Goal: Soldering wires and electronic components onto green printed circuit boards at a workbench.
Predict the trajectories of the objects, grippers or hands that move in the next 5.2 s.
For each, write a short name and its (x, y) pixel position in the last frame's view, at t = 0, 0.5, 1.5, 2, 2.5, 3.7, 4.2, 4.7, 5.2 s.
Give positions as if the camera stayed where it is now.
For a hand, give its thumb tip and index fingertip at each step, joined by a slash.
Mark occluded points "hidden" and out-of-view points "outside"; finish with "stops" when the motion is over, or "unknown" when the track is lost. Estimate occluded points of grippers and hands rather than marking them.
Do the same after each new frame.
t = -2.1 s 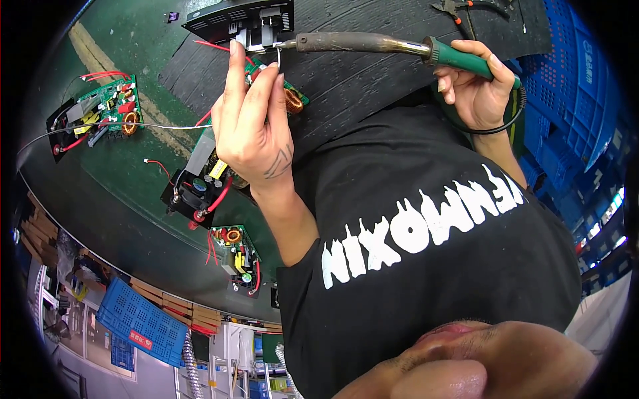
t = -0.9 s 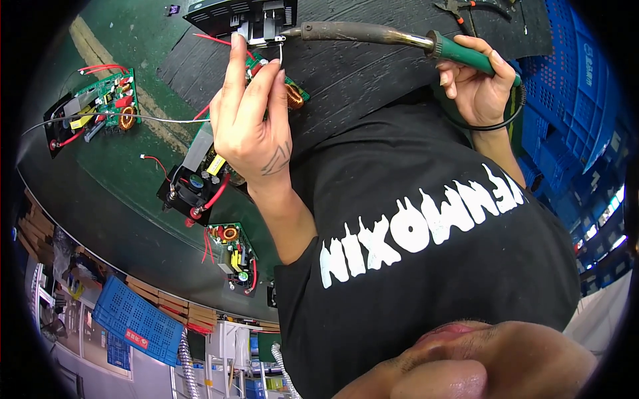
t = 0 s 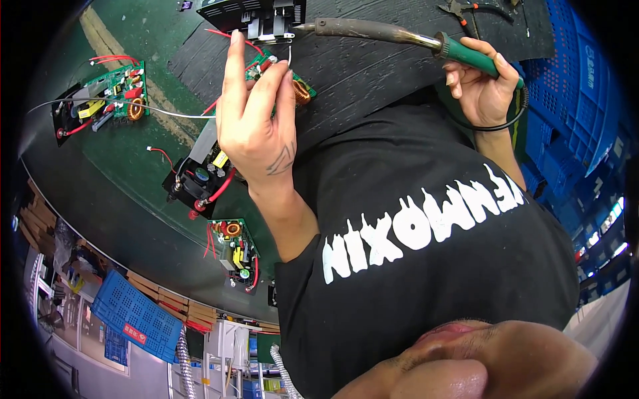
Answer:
green-handled soldering iron: (414, 37) (422, 40) (423, 42) (421, 45) hidden (441, 45) (429, 40) (428, 46) (419, 49)
silver solder wire: (182, 116) (111, 192) (177, 80) stops
black socket panel: (255, 14) (255, 14) (255, 14) (257, 42) (249, 12) (254, 12) (258, 11) stops
left hand: (287, 73)/(281, 62) (175, 172)/(169, 168) (286, 68)/(282, 58) (290, 67)/(285, 59) (291, 61)/(286, 53) (225, 8)/outside (257, 79)/(246, 65) (286, 67)/(285, 60) (296, 62)/(292, 62)
right hand: (502, 56)/(458, 36) (512, 63)/(471, 42) (511, 70)/(474, 47) (506, 67)/(469, 47) unknown

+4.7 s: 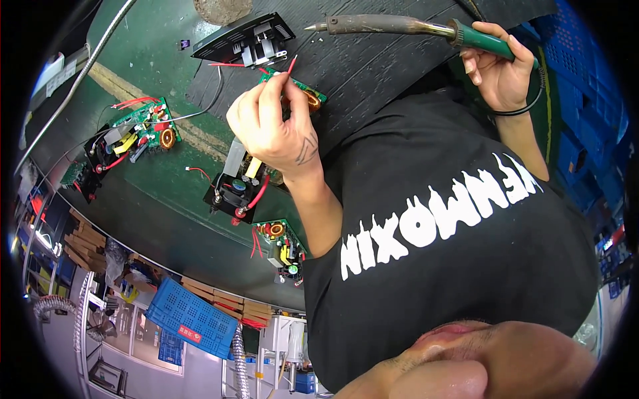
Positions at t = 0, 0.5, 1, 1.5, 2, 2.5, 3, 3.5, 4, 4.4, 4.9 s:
green-handled soldering iron: (424, 27) (415, 32) (404, 38) (399, 36) (399, 36) (398, 36) (401, 35) (398, 35) (399, 36) (405, 30) (406, 28)
right hand: (513, 39)/(473, 23) (506, 35)/(462, 23) (490, 32)/(445, 24) (483, 28)/(437, 22) unknown

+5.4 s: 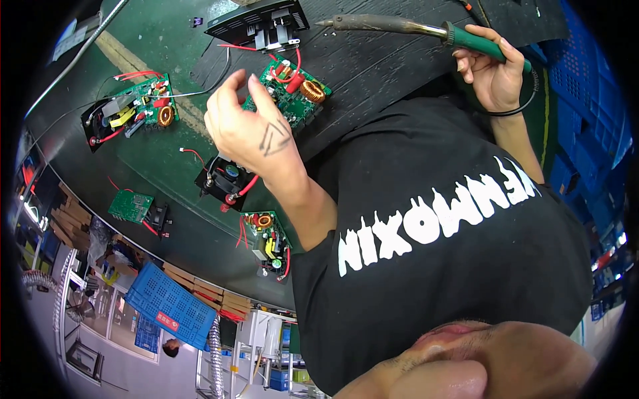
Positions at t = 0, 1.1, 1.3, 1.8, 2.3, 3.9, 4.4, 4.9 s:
green-handled soldering iron: (424, 28) (433, 29) (436, 29) (444, 36) (434, 52) (423, 55) stops
black socket panel: (259, 23) (259, 23) (259, 23) (271, 29) (272, 36) stops
left hand: (254, 78)/(242, 75) (293, 64)/(288, 59) (307, 63)/(301, 58) (313, 68)/(309, 63) (316, 70)/(311, 71) stops
right hand: (505, 42)/(465, 26) (511, 46)/(473, 30) (513, 47)/(475, 31) (525, 53)/(484, 33) (526, 67)/(481, 48) (505, 60)/(463, 48) (504, 57)/(462, 45) (502, 55)/(461, 43)

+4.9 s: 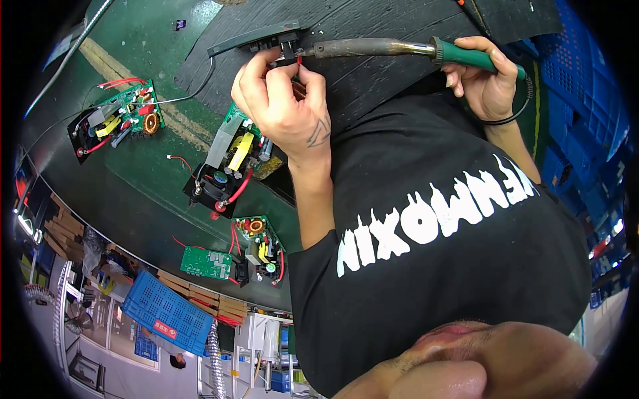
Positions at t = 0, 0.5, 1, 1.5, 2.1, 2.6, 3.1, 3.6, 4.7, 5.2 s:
green-handled soldering iron: (412, 48) (411, 47) (411, 49) (412, 49) (410, 49) (417, 41) (418, 40) (419, 40) (436, 25) outside
black socket panel: (258, 39) (258, 40) (258, 41) (258, 40) (257, 42) (257, 41) (258, 42) (258, 41) (189, 80) (144, 294)
green circuit board with red wires: (242, 146) (242, 146) (242, 146) (242, 146) (242, 146) (242, 146) (242, 146) (242, 146) (251, 131) (181, 215)
right hand: (497, 50)/(455, 39) (494, 49)/(453, 38) (495, 49)/(453, 40) (495, 49)/(453, 40) (493, 47)/(452, 38) (500, 46)/(461, 34) (501, 45)/(462, 34) (502, 45)/(463, 34) (514, 40)/(479, 22) (507, 15)/outside

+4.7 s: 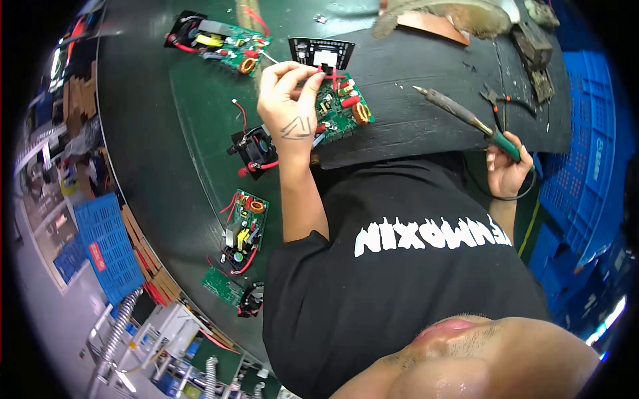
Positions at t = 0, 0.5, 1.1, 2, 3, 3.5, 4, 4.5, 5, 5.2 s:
green-handled soldering iron: (473, 121) (474, 100) (438, 75) (414, 97) (459, 110) (497, 122) (514, 127) (529, 149) (584, 179) (591, 154)
black socket panel: (321, 54) (129, 185) (187, 266) stops
green circuit board with red wires: (324, 118) (200, 155) (182, 211) stops
green circuit board with red wires: (228, 288) (228, 288) (228, 288) (231, 309) (176, 136) (277, 118) stops
left hand: (321, 75)/(315, 69) (136, 170)/(134, 174) (192, 280)/(192, 284) (224, 322)/(221, 323) (169, 150)/(158, 147) (318, 68)/(316, 47) unknown
right hand: (524, 147)/(504, 128) (526, 127)/(504, 109) (500, 82)/(470, 72) (473, 84)/(444, 81) (514, 130)/(491, 115) (539, 151)/(520, 134) (553, 161)/(539, 143) (559, 189)/(546, 169) (565, 217)/(580, 211) (567, 204)/(577, 196)

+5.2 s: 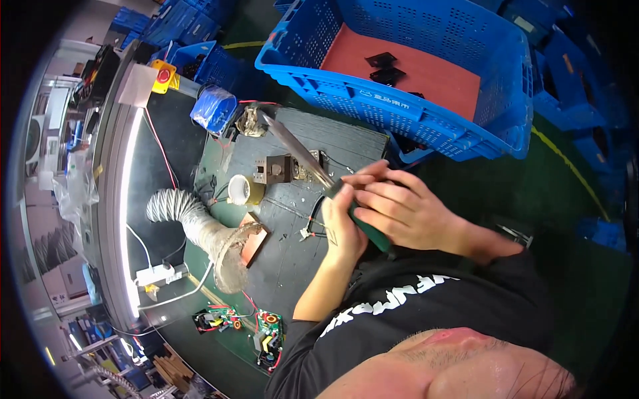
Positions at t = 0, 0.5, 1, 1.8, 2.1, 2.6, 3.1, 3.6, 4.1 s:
green-handled soldering iron: (326, 180) (290, 56) (287, 60) (298, 59) (308, 50) (308, 36) (243, 238) (270, 343) (283, 357)
bunch of black plastic panels: (384, 69) (384, 69) (375, 67) (437, 118) hidden hidden hidden (193, 149) (196, 241)
left hand: (343, 183)/(370, 179) (305, 61)/(323, 65) (305, 66)/(321, 76) (324, 65)/(325, 71) (334, 62)/(323, 66) (334, 50)/(336, 58) (266, 245)/(276, 234) (275, 342)/(289, 336) (289, 356)/(301, 351)
right hand: (382, 221)/(368, 212) (437, 97)/(407, 64) (384, 94)/(364, 81) (414, 129)/(403, 121) (377, 140)/(373, 131) (366, 117)/(351, 113) (418, 55)/(400, 46) (205, 120)/(185, 106) (184, 256)/(179, 243)

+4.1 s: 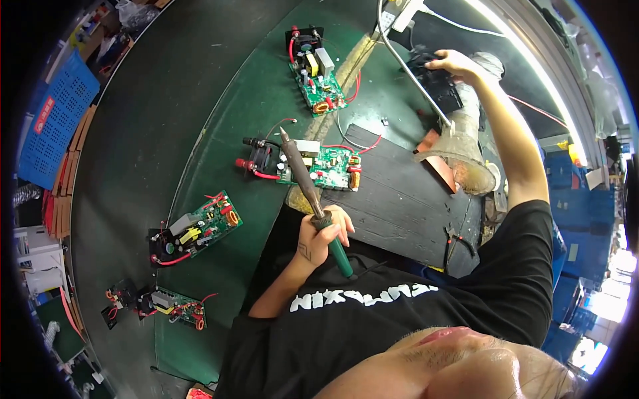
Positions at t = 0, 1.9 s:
green-handled soldering iron: (316, 207) (402, 199)
bunch of black plastic panels: (434, 82) (456, 110)
left hand: (338, 228)/(340, 241) (408, 220)/(402, 231)
right hand: (428, 63)/(435, 58) (479, 320)/(478, 317)

